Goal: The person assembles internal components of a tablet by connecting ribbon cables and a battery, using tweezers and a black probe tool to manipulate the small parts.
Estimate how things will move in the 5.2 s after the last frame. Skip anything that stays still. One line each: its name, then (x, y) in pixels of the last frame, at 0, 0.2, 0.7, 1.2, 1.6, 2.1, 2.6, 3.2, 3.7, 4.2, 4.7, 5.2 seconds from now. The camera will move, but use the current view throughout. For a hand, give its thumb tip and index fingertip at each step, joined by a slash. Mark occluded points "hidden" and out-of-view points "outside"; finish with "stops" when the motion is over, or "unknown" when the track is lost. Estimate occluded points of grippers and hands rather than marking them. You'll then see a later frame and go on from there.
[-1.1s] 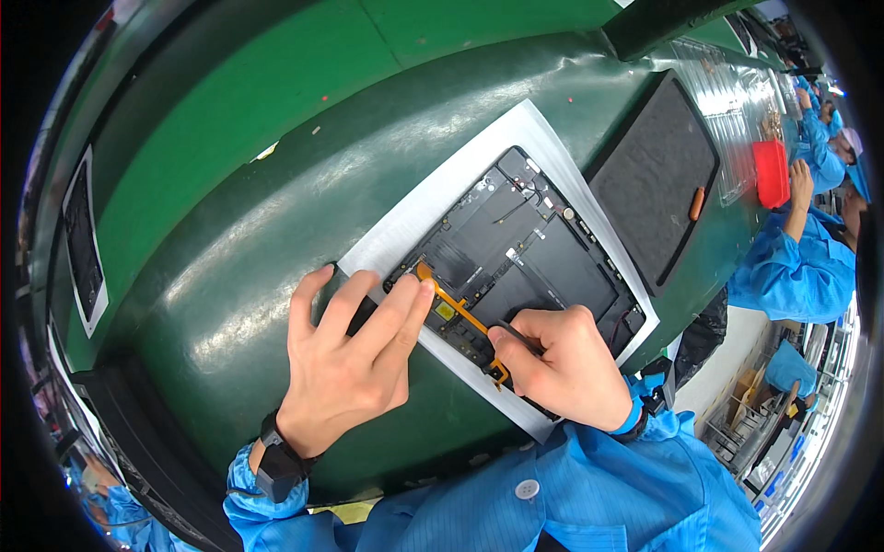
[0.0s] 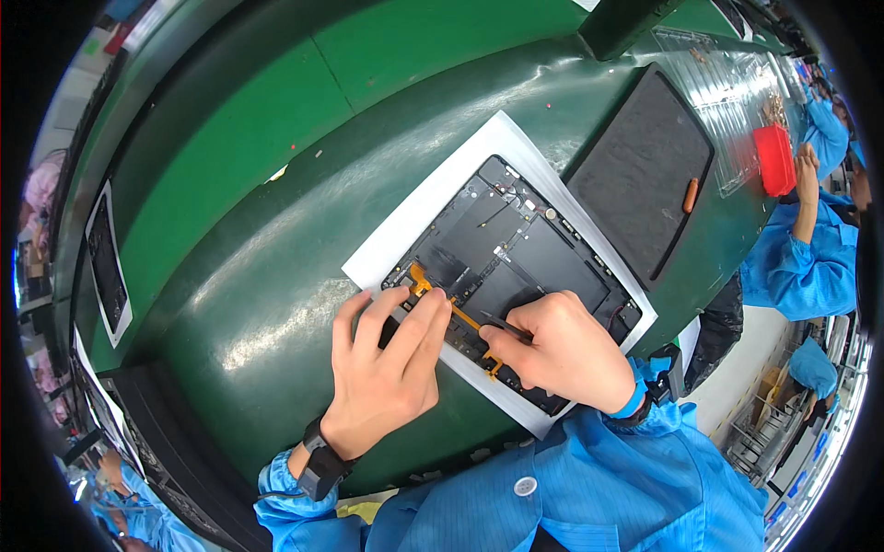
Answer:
black probe tool with white tip: (508, 328) (555, 335) (723, 175) (696, 160) (682, 194) (547, 346) (527, 360) (492, 387) (691, 165) (567, 292) (549, 293) (547, 302)
small orange cylindrical tool: (691, 195) (691, 195) (691, 195) (684, 206) (662, 211) (497, 361) (495, 365) hidden hidden (678, 208) stops
left hand: (418, 346)/(437, 304) (416, 352)/(437, 310) (448, 384)/(477, 351) (454, 384)/(481, 357) (432, 376)/(447, 357) (429, 357)/(438, 320) (440, 345)/(439, 316) (432, 350)/(436, 323) (427, 359)/(444, 341) (466, 381)/(485, 365) (473, 378)/(492, 371) (475, 384)/(491, 372)
right hand: (496, 341)/(516, 348) (535, 348)/(563, 358) (700, 168)/(711, 182) (680, 170)/(693, 183) (661, 221)/(675, 205) (515, 353)/(505, 337) (527, 355)/(502, 340) (508, 371)/(486, 354) (665, 163)/(656, 168) (586, 256)/(551, 284) (530, 297)/(548, 280) (520, 312)/(538, 297)

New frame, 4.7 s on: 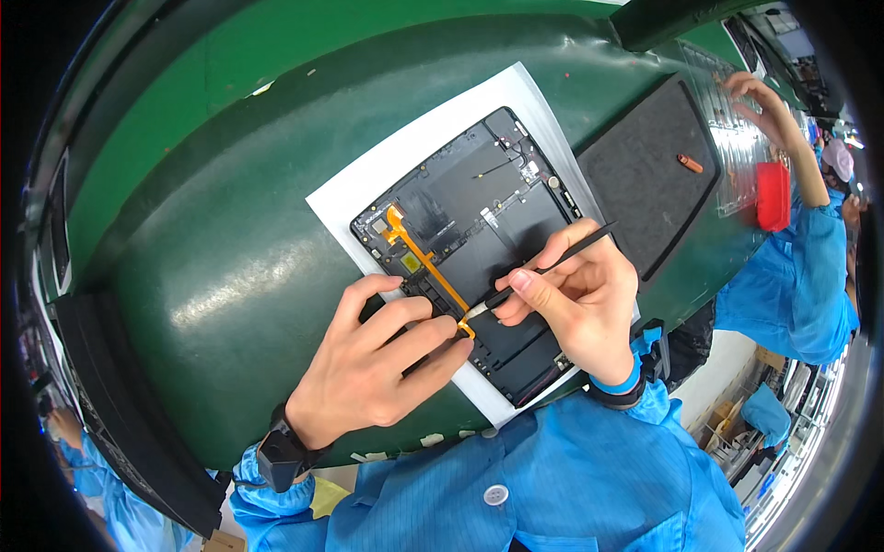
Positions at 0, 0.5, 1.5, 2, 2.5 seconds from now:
black probe tool with white tip: (539, 270) (535, 281) (538, 293) (532, 289) (533, 287)
left hand: (438, 356)/(462, 351) (440, 363)/(461, 352) (430, 341)/(436, 319) (423, 331)/(435, 313) (421, 360)/(445, 339)
right hand: (517, 271)/(540, 256) (503, 288)/(526, 274) (512, 298)/(530, 289) (502, 295)/(518, 287) (502, 292)/(521, 292)

